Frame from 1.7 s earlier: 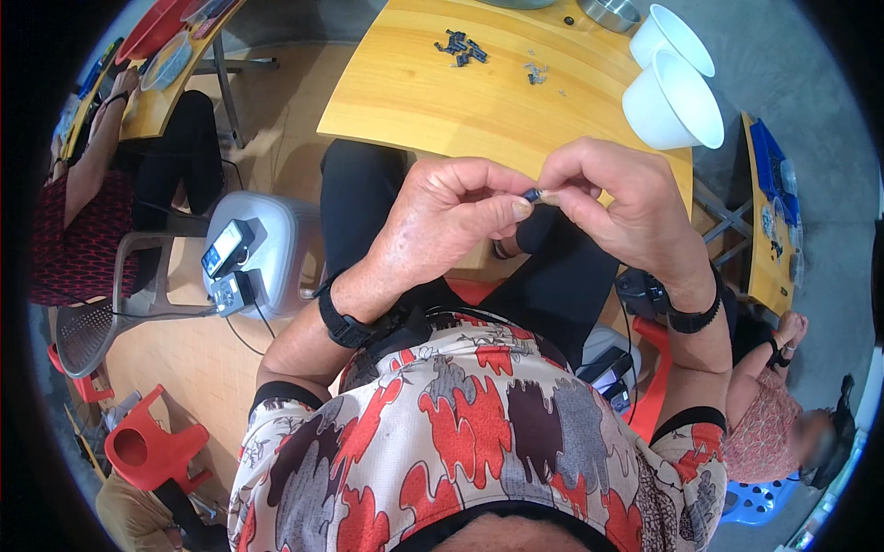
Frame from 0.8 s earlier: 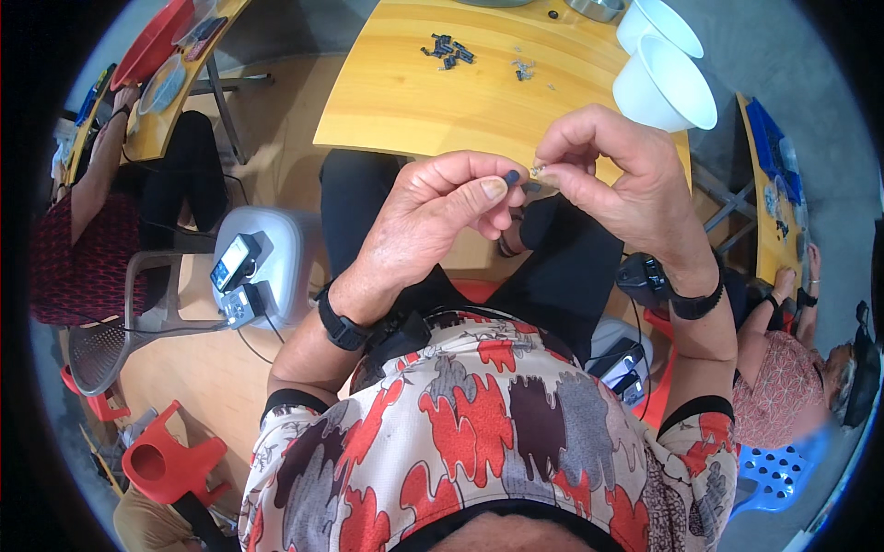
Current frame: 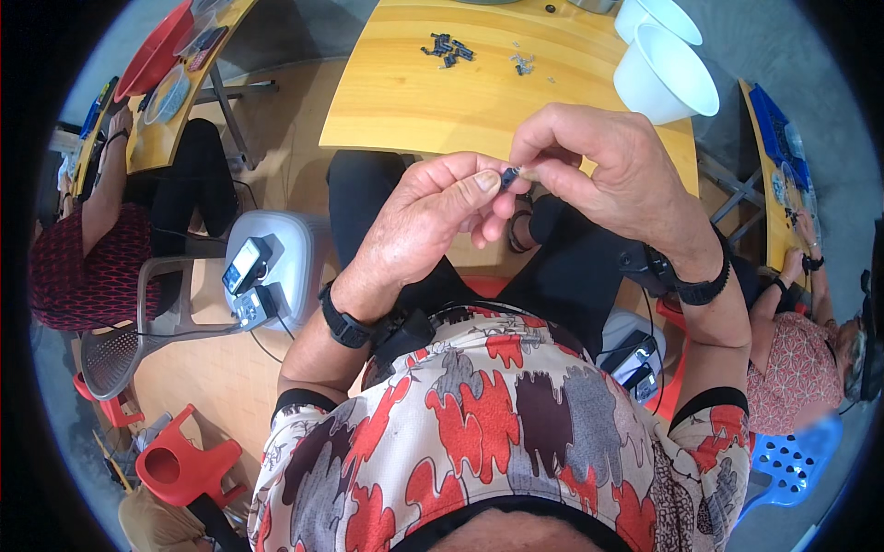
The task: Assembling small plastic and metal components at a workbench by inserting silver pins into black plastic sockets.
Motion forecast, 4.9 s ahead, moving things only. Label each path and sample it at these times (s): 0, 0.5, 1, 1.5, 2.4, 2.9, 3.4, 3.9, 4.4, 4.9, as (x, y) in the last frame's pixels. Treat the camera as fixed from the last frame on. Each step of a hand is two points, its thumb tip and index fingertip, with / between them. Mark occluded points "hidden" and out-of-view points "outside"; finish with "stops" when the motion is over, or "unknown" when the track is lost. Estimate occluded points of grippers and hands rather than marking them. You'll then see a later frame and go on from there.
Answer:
black plastic socket: (508, 177) (502, 179) (493, 176) (493, 172) (497, 172) (496, 169) (506, 174) (517, 181) (532, 184) (524, 182)
left hand: (491, 173)/(517, 190) (484, 172)/(504, 176) (465, 171)/(490, 166) (468, 165)/(489, 168) (474, 162)/(491, 171) (486, 182)/(493, 165) (494, 185)/(502, 173) (504, 195)/(517, 175) (514, 200)/(530, 180) (529, 198)/(529, 177)
right hand: (535, 171)/(526, 156) (527, 172)/(520, 160) (518, 173)/(510, 158) (515, 172)/(493, 158) (513, 174)/(500, 163) (528, 165)/(527, 154) (528, 172)/(525, 164) (546, 173)/(546, 157) (560, 187)/(558, 178) (555, 194)/(553, 190)

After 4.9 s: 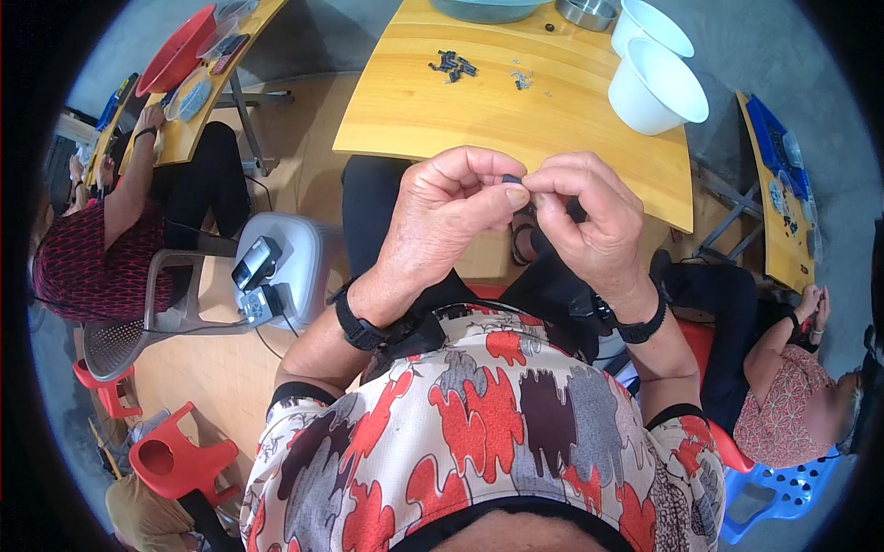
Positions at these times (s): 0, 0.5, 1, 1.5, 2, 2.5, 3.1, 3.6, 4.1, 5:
black plastic socket: (511, 179) (507, 181) (510, 186) (513, 190) (508, 188) (509, 183) (507, 186) (499, 186) (501, 187) (492, 177)
left hand: (516, 193)/(516, 175) (509, 196)/(515, 168) (511, 201)/(510, 173) (504, 203)/(505, 189) (501, 202)/(503, 185) (494, 191)/(503, 179) (487, 188)/(503, 181) (479, 185)/(498, 184) (484, 193)/(494, 178) (476, 185)/(486, 172)
right hand: (540, 190)/(536, 184) (530, 195)/(531, 188) (539, 182)/(535, 174) (536, 188)/(529, 182) (535, 185)/(526, 177) (540, 181)/(529, 173) (537, 184)/(530, 176) (528, 186)/(522, 178) (525, 187)/(517, 177) (506, 180)/(502, 173)

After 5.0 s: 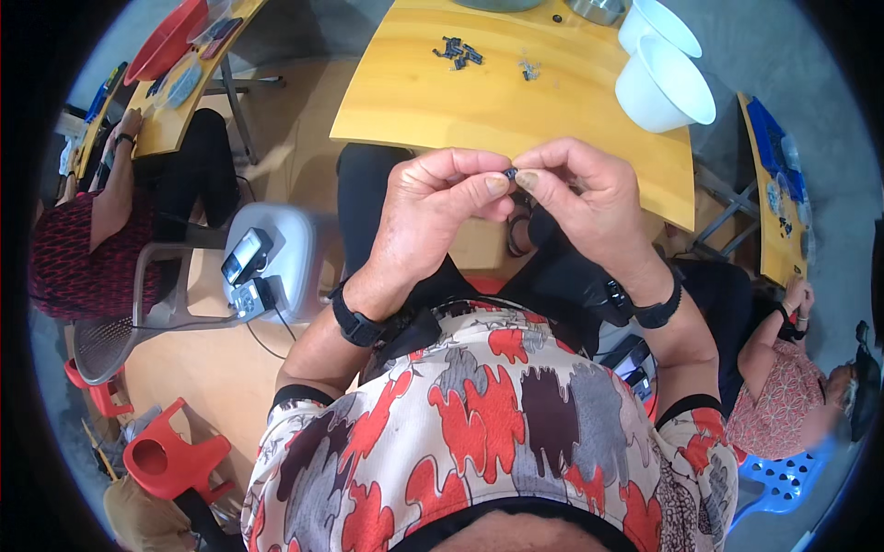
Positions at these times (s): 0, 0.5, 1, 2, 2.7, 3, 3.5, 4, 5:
black plastic socket: (510, 174) (481, 167) (469, 165) (476, 144) (518, 169) (520, 175) (503, 170) (480, 157) (525, 152)
small silver spring: hidden hidden hidden (547, 76) (536, 161) (532, 170) hidden hidden hidden
small black plastic plunger: (526, 76) (526, 76) (526, 76) (526, 76) (526, 76) (526, 76) (526, 76) (507, 82) (553, 151)
left hand: (493, 181)/(504, 167) (464, 177)/(473, 164) (451, 173)/(460, 162) (458, 152)/(470, 139) (499, 179)/(509, 162) (503, 184)/(511, 166) (483, 179)/(493, 163) (460, 167)/(469, 153) (503, 163)/(517, 142)
right hand: (525, 177)/(521, 170) (531, 117)/(533, 104) (538, 85)/(541, 82) (548, 78)/(544, 79) (546, 168)/(545, 152) (545, 176)/(545, 162) (554, 125)/(555, 122) (511, 87)/(513, 83) (566, 151)/(546, 138)

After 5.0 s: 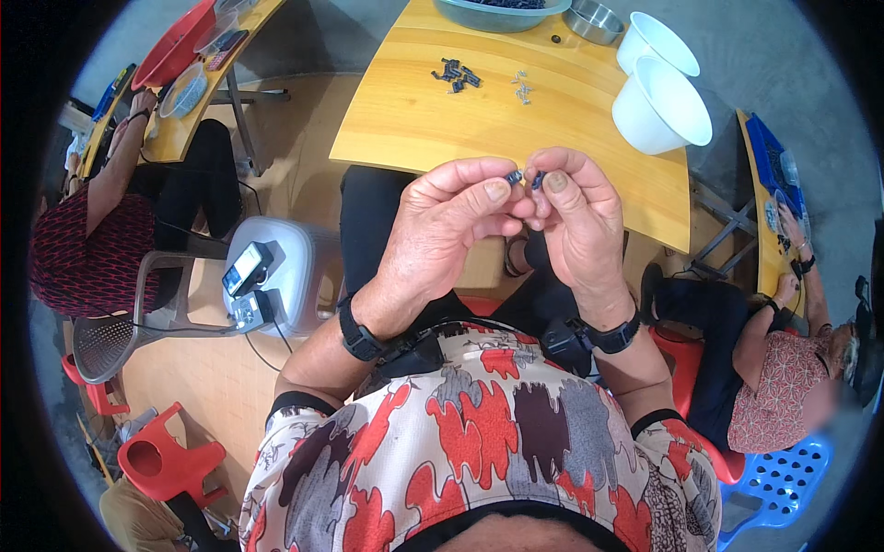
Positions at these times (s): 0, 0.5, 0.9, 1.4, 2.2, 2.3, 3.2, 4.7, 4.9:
black plastic socket: (514, 178) (509, 178) (508, 183) (504, 183) (504, 188) (507, 191) (511, 190) (497, 192) (495, 193)
small black plastic plunger: (537, 179) (533, 182) (522, 177) (508, 181) hidden hidden hidden hidden hidden
left hand: (491, 189)/(506, 168) (488, 190)/(503, 168) (486, 193)/(501, 174) (488, 193)/(498, 177) (487, 200)/(498, 184) (491, 198)/(501, 186) (496, 198)/(511, 189) (483, 196)/(497, 198) (480, 197)/(494, 198)
right hand: (553, 177)/(535, 163) (543, 190)/(538, 173) (538, 186)/(538, 169) (525, 187)/(524, 173) (521, 191)/(516, 181) (516, 198)/(514, 182) (514, 209)/(509, 175) (498, 214)/(496, 176) (496, 212)/(494, 180)

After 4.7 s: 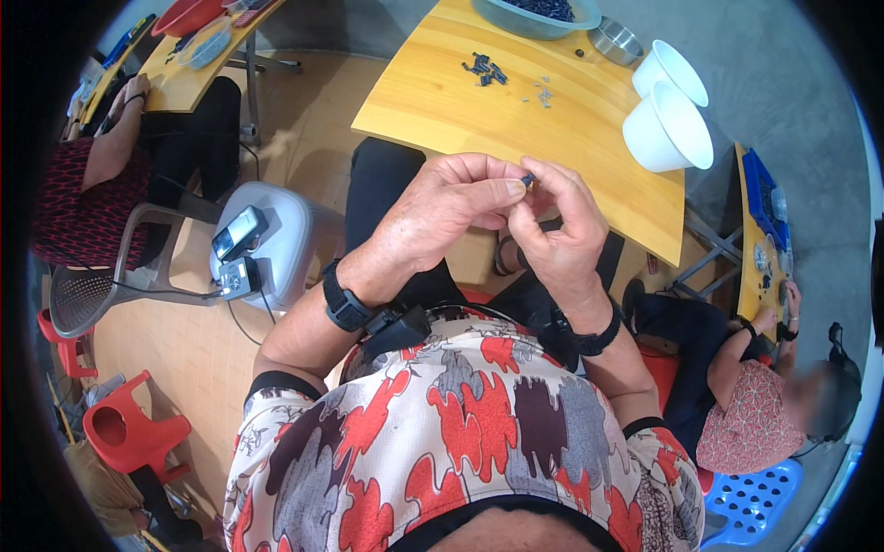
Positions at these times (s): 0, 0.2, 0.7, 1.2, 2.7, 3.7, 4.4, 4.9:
black plastic socket: hidden hidden hidden hidden hidden hidden (519, 83) (525, 110)
left hand: (515, 182)/(524, 187) (512, 182)/(522, 187) (511, 192)/(523, 206) (520, 200)/(531, 212) (500, 179)/(511, 190) unknown
right hand: (521, 203)/(529, 165) (521, 200)/(527, 168) (522, 203)/(532, 177) (522, 206)/(535, 182) (639, 128)/(642, 123) (507, 84)/(508, 80) (516, 90)/(520, 82) (527, 120)/(522, 108)

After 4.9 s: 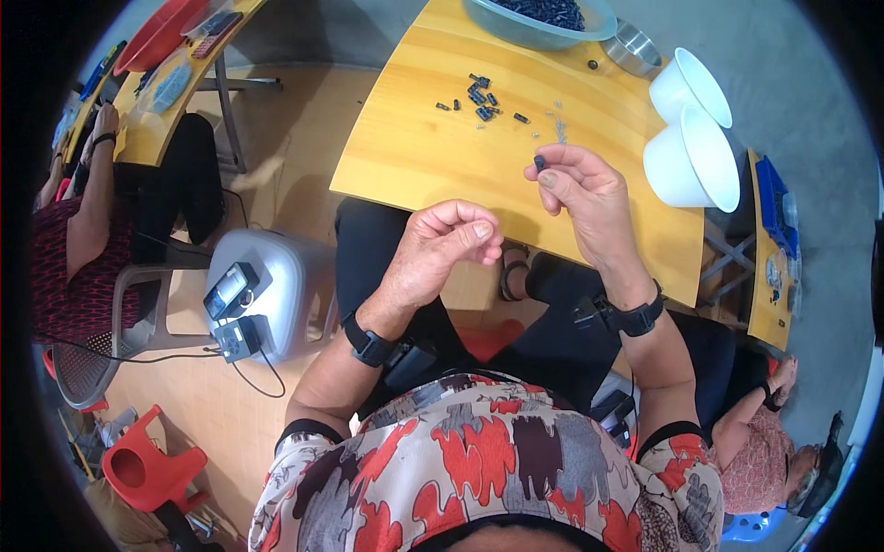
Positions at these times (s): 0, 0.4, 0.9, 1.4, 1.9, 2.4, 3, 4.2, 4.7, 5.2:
black plastic socket: (540, 163) (522, 200) (481, 232) (474, 232) (481, 227) (555, 282) (512, 263) hidden (574, 313) (574, 318)
small black plastic plunger: (457, 105) (457, 105) (457, 105) (489, 124) (540, 158) (604, 297) hidden hidden (658, 345) (667, 355)
silver metal pin: hidden hidden hidden hidden hidden hidden hidden (607, 253) (591, 314) (589, 326)
left hand: (482, 225)/(491, 228) (498, 212)/(510, 200) (467, 232)/(478, 228) (467, 239)/(474, 226) (467, 240)/(482, 216) (543, 297)/(557, 266) (493, 266)/(509, 254) unknown
right hand: (543, 177)/(536, 159) (534, 209)/(528, 199) (489, 155)/(491, 150) (445, 106)/(449, 107) (543, 163)/(542, 146) (597, 292)/(602, 273) (567, 150)/(567, 146) (621, 263)/(602, 231) (602, 318)/(614, 282) (601, 327)/(621, 297)

